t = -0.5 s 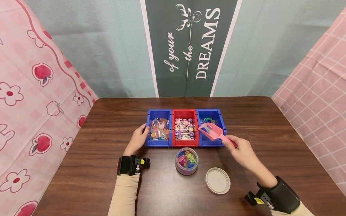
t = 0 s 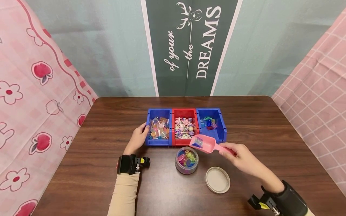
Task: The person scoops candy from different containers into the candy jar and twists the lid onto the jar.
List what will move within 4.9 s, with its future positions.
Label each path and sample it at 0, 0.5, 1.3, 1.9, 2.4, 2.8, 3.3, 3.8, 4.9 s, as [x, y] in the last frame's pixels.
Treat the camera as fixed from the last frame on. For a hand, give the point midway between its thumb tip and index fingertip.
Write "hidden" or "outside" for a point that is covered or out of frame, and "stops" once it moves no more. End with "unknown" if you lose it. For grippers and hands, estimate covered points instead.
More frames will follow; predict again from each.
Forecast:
pink plastic scoop: [206, 145] [203, 154] [203, 154] [200, 154] [203, 154] [205, 156] [207, 152] [215, 138] [212, 130]
right hand: [223, 152] [221, 160] [218, 159] [216, 158] [219, 159] [223, 162] [225, 159] [231, 144] [222, 134]

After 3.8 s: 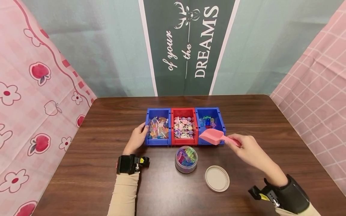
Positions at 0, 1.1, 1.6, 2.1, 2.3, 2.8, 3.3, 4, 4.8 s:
pink plastic scoop: [214, 137] [211, 129] [210, 128] [209, 126] [208, 126] [207, 125] [206, 124] [207, 123] [210, 120]
right hand: [230, 142] [221, 133] [220, 135] [218, 134] [218, 134] [213, 134] [210, 135] [212, 133] [219, 131]

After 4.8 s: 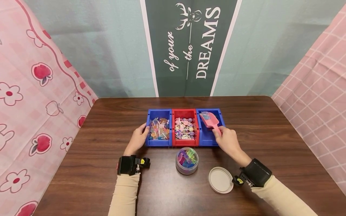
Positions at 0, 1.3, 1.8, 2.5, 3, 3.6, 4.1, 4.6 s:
pink plastic scoop: [211, 121] [217, 122] [217, 127] [209, 150] [208, 154] stops
right hand: [220, 132] [230, 133] [233, 135] [226, 156] [224, 159] [219, 158] [218, 158] [221, 158]

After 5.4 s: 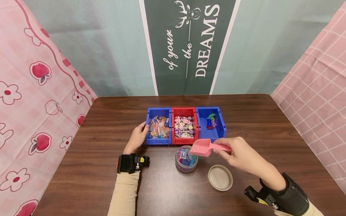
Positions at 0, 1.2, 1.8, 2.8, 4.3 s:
pink plastic scoop: [205, 148] [212, 144] [217, 134] [213, 133] [210, 124]
right hand: [218, 152] [228, 149] [232, 138] [225, 138] [221, 133]

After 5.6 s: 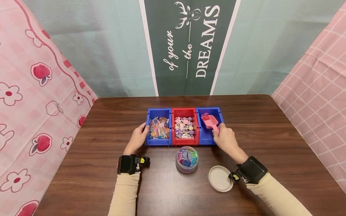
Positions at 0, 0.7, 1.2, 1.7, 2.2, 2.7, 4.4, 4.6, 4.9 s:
pink plastic scoop: [210, 122] [209, 122] [211, 120] [215, 118] [216, 121] [215, 128] [200, 152] [200, 151] [202, 150]
right hand: [221, 132] [220, 131] [222, 131] [227, 131] [232, 135] [232, 141] [217, 152] stops

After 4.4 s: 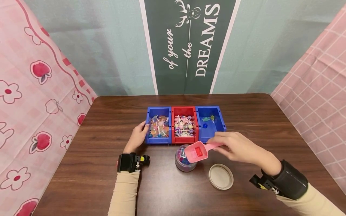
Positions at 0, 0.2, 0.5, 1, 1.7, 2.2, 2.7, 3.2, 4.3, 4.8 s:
pink plastic scoop: [200, 151] [200, 150] [201, 148] [205, 147] [218, 131] [214, 132] [212, 131] [213, 132] stops
left hand: [151, 123] [151, 123] [151, 123] [150, 123] [150, 123] [151, 123] [151, 123] [151, 123] [150, 121] [170, 139]
right hand: [216, 150] [216, 149] [217, 148] [222, 147] [233, 134] [229, 134] [227, 137] [227, 142] [239, 157] [229, 175]

